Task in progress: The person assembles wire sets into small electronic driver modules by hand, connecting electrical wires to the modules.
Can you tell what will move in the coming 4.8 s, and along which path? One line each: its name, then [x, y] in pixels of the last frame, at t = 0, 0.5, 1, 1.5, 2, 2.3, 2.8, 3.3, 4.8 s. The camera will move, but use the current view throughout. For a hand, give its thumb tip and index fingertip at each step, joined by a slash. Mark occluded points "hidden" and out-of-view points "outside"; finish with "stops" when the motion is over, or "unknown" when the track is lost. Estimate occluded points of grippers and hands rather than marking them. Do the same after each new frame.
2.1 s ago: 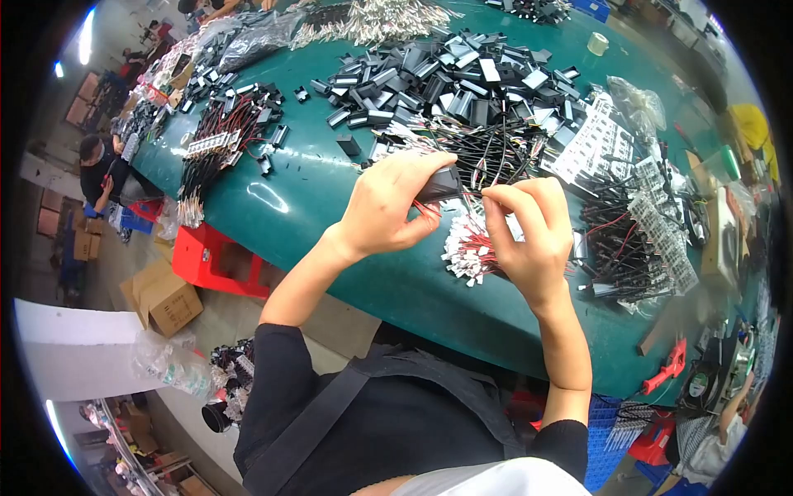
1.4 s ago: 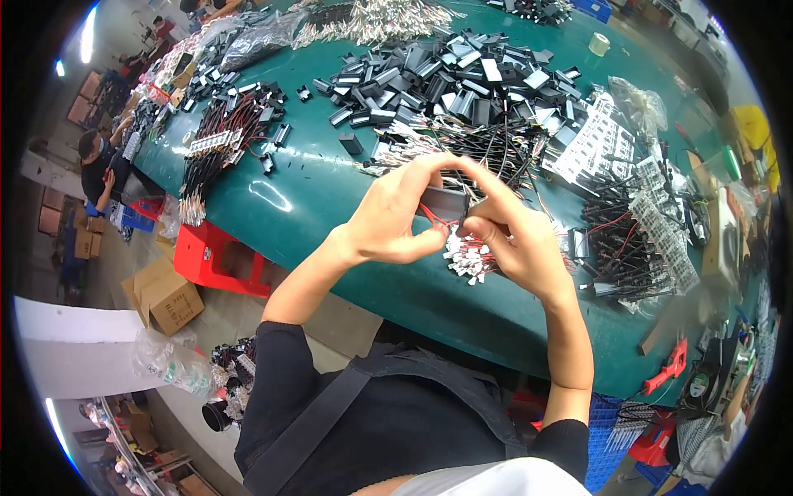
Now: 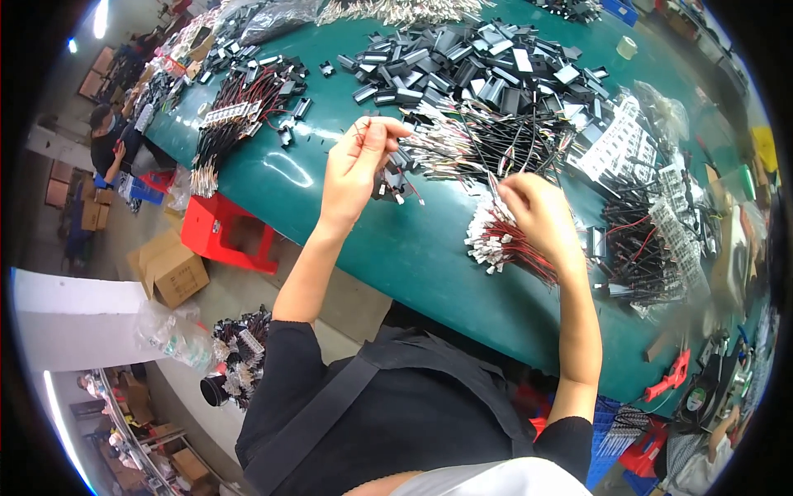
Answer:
bunch of red wires with black housings: [393, 177] [446, 212] [446, 224] [361, 180] [442, 231] [418, 215] [312, 153] [414, 192] [438, 208]
black plastic module housing: [376, 120] [376, 120] [376, 120] [376, 120] [376, 120] [376, 120] [362, 117] [433, 138] [473, 184]
red and black wire with white connector: hidden hidden hidden [548, 225] [468, 189] [467, 190] [527, 148] [501, 174] [487, 213]
left hand: [378, 125]/[402, 130] [430, 137]/[446, 170] [389, 104]/[400, 138] [323, 104]/[335, 124] [446, 144]/[476, 174] [472, 218]/[465, 226] [375, 116]/[352, 111] [409, 128]/[426, 125] [454, 181]/[467, 149]
right hand: [500, 192]/[508, 189] [444, 239]/[455, 209] [477, 244]/[451, 226] [546, 222]/[561, 226] [478, 218]/[475, 204] [472, 197]/[464, 168] [535, 171]/[520, 145] [512, 186]/[517, 178] [498, 212]/[523, 141]

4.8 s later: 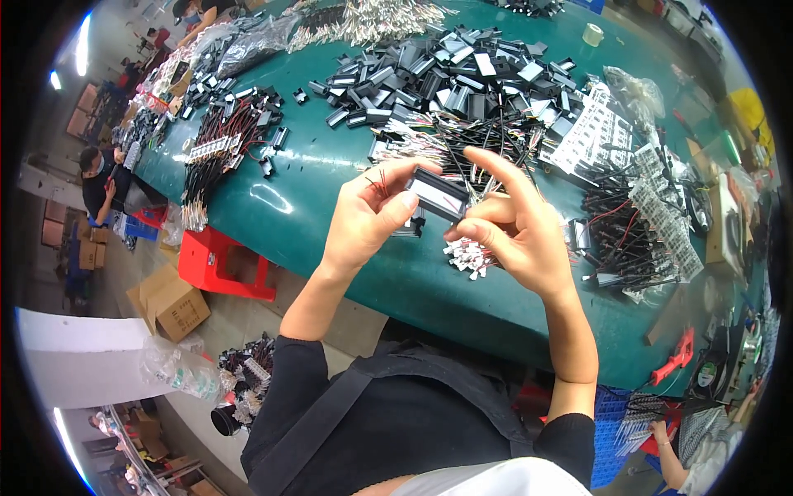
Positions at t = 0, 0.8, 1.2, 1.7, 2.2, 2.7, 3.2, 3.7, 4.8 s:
bunch of red wires with black housings: [408, 223] [417, 234] [357, 192] [339, 210] [355, 203] [417, 225] [428, 194] [421, 222] [355, 112]
black plastic module housing: [439, 196] [433, 186] [402, 234] hidden hidden hidden hidden hidden hidden
red and black wire with white connector: [456, 222] [430, 208] [388, 216] hidden hidden hidden hidden hidden hidden
red and black wire with white connector: hidden hidden hidden [505, 226] [524, 185] [409, 196] [388, 155] [456, 164] [533, 153]
left hand: [418, 195]/[431, 162] [439, 202]/[426, 187] [304, 143]/[316, 152] [303, 145]/[323, 141] [304, 142]/[331, 153] [373, 123]/[383, 161] [352, 100]/[361, 128] [437, 164]/[441, 195] [363, 110]/[359, 103]
right hand: [466, 220]/[483, 146] [442, 224]/[447, 173] [413, 248]/[429, 228] [511, 223]/[518, 219] [529, 181]/[529, 178] [447, 215]/[449, 166] [430, 224]/[421, 184] [489, 168]/[474, 140] [544, 160]/[536, 147]

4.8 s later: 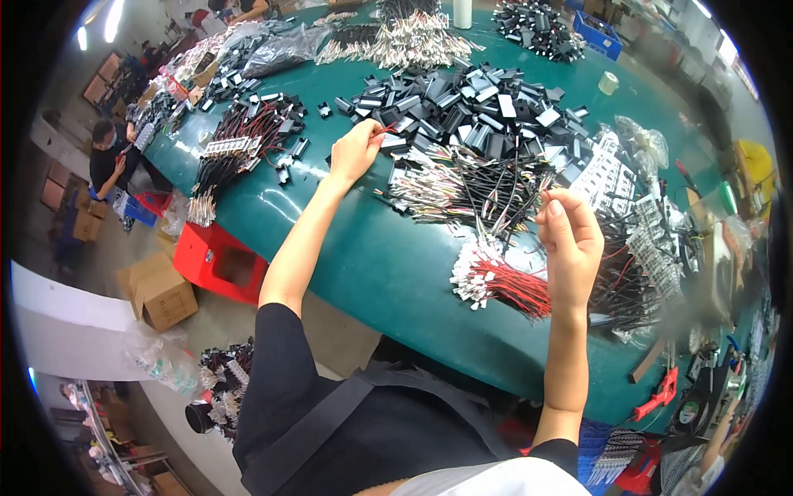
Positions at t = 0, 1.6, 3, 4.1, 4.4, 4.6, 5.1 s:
bunch of red wires with black housings: [375, 136] [437, 246] [361, 210] [429, 269] [443, 253] [423, 269] [344, 169]
black plastic module housing: hidden [458, 214] [383, 213] hidden hidden hidden hidden
red and black wire with white connector: [544, 198] [489, 233] hidden hidden hidden hidden hidden
red and black wire with white connector: hidden hidden hidden [459, 235] [487, 224] [486, 218] [510, 209]
left hand: [384, 135]/[381, 128] [444, 220]/[449, 217] [301, 130]/[312, 140] [459, 214]/[472, 225] [459, 250]/[460, 248] [449, 235]/[447, 230] [404, 159]/[389, 148]
right hand: [553, 205]/[547, 193] [504, 243]/[508, 238] [482, 252]/[485, 227] [466, 263]/[463, 254] [475, 228]/[469, 206] [521, 205]/[497, 209] [530, 208]/[511, 206]

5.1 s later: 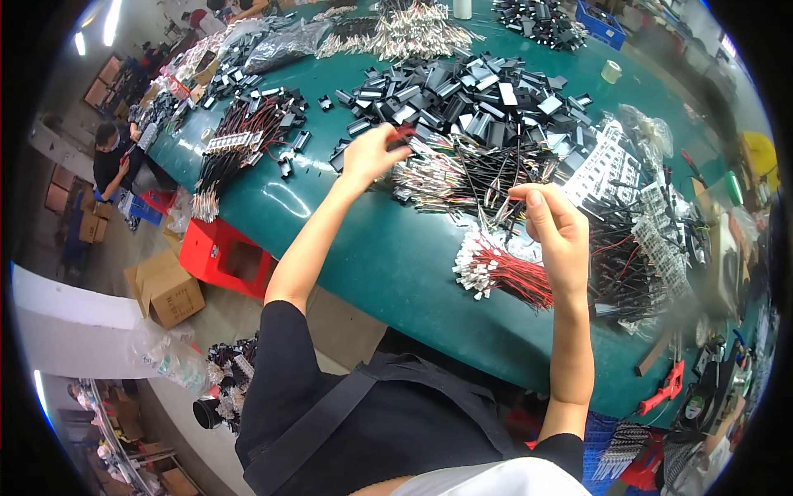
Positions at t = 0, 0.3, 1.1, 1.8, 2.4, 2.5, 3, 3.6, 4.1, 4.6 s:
bunch of red wires with black housings: [347, 159] [404, 203] [430, 234] [452, 250] [406, 214] [409, 218] [456, 262] [401, 248] [365, 210] [402, 241]
black plastic module housing: [399, 139] [416, 143] [461, 194] [475, 201] [426, 223] hidden hidden hidden hidden hidden
red and black wire with white connector: [513, 195] [503, 194] [487, 215] [475, 207] hidden hidden hidden hidden hidden hidden
left hand: [407, 147]/[392, 137] [404, 132]/[412, 138] [453, 175]/[459, 177] [469, 215]/[476, 184] [361, 133]/[374, 144] [388, 143]/[398, 155] [479, 238]/[479, 232] [398, 225]/[408, 217] [328, 169]/[343, 171] [396, 177]/[428, 184]
right hand: [533, 193]/[514, 192] [512, 211]/[513, 194] [501, 225]/[504, 214] [484, 233]/[496, 182] [458, 244]/[473, 206] [455, 240]/[469, 194] [443, 242]/[443, 226] [392, 246]/[393, 232] [479, 228]/[483, 217] [479, 231]/[478, 215]

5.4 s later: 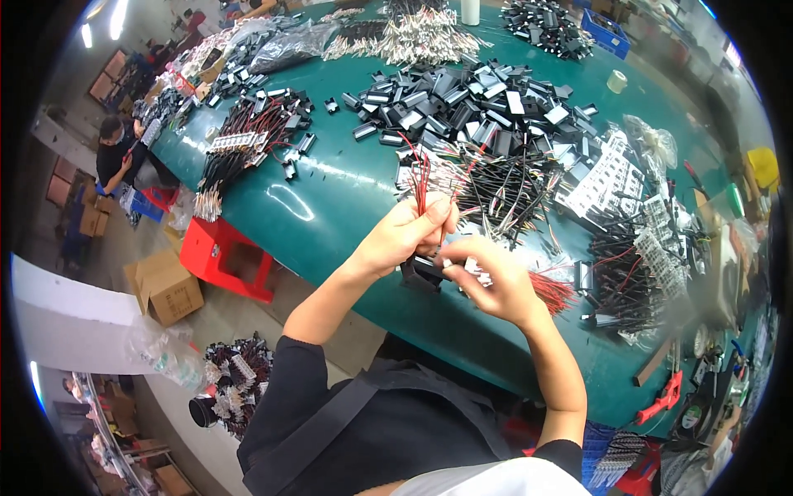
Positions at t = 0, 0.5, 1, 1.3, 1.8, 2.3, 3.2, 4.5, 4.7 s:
bunch of red wires with black housings: [423, 260] [407, 165] [432, 137] [410, 177] [451, 255] [455, 250] [399, 223] [437, 264] [416, 256]
black plastic module housing: hidden hidden hidden [415, 124] [453, 213] [474, 230] [427, 267] hidden hidden
red and black wire with white connector: [451, 217] [552, 182] [535, 187] [532, 191] [505, 232] [510, 232] [431, 242] hidden hidden
left hand: [444, 202]/[469, 217] [414, 161]/[415, 160] [430, 125]/[424, 120] [411, 116]/[406, 133] [452, 221]/[458, 209] [483, 247]/[488, 227] [379, 160]/[384, 167] [465, 230]/[462, 238] [446, 196]/[446, 207]
right hand: [456, 259]/[455, 241] [570, 192]/[548, 179] [552, 200]/[537, 194] [540, 201]/[535, 195] [516, 239]/[525, 231] [512, 237]/[514, 203] [459, 271]/[469, 243] [502, 214]/[495, 201] [544, 203]/[523, 196]

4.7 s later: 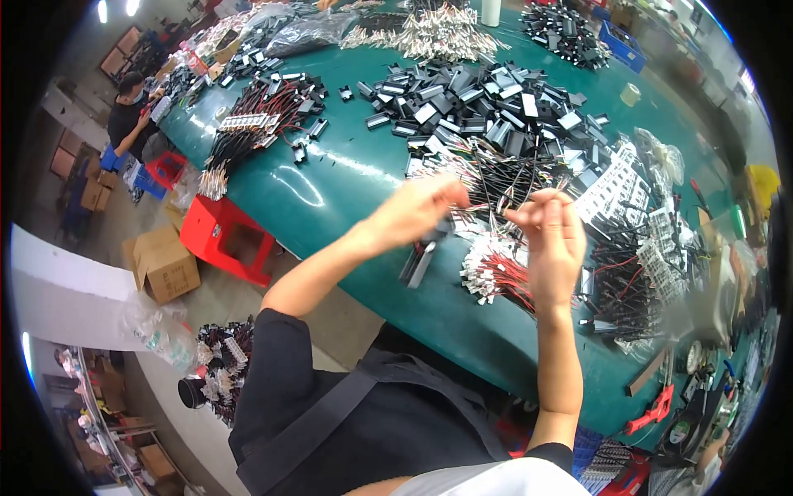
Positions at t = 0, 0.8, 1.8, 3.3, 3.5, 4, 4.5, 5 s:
bunch of red wires with black housings: [424, 248] [402, 104] [466, 245] [465, 260] [464, 260] [462, 255] [452, 246] [404, 200]
black plastic module housing: hidden [392, 91] [494, 216] [487, 235] [486, 238] [474, 238] [496, 240] [438, 233]
red and black wire with white connector: [493, 207] [553, 188] [511, 237] [504, 259] [503, 255] [496, 268] [481, 233] [410, 186]
left hand: [459, 189]/[458, 201] [415, 110]/[403, 98] [489, 226]/[494, 209] [484, 244]/[492, 225] [484, 247]/[492, 225] [483, 254]/[491, 228] [478, 240]/[480, 235] [361, 93]/[383, 109]
right hand: [557, 204]/[537, 196] [563, 206]/[553, 191] [527, 244]/[530, 238] [510, 249]/[519, 241] [510, 243]/[519, 236] [493, 254]/[513, 212] [482, 257]/[498, 210] [474, 246]/[485, 224]

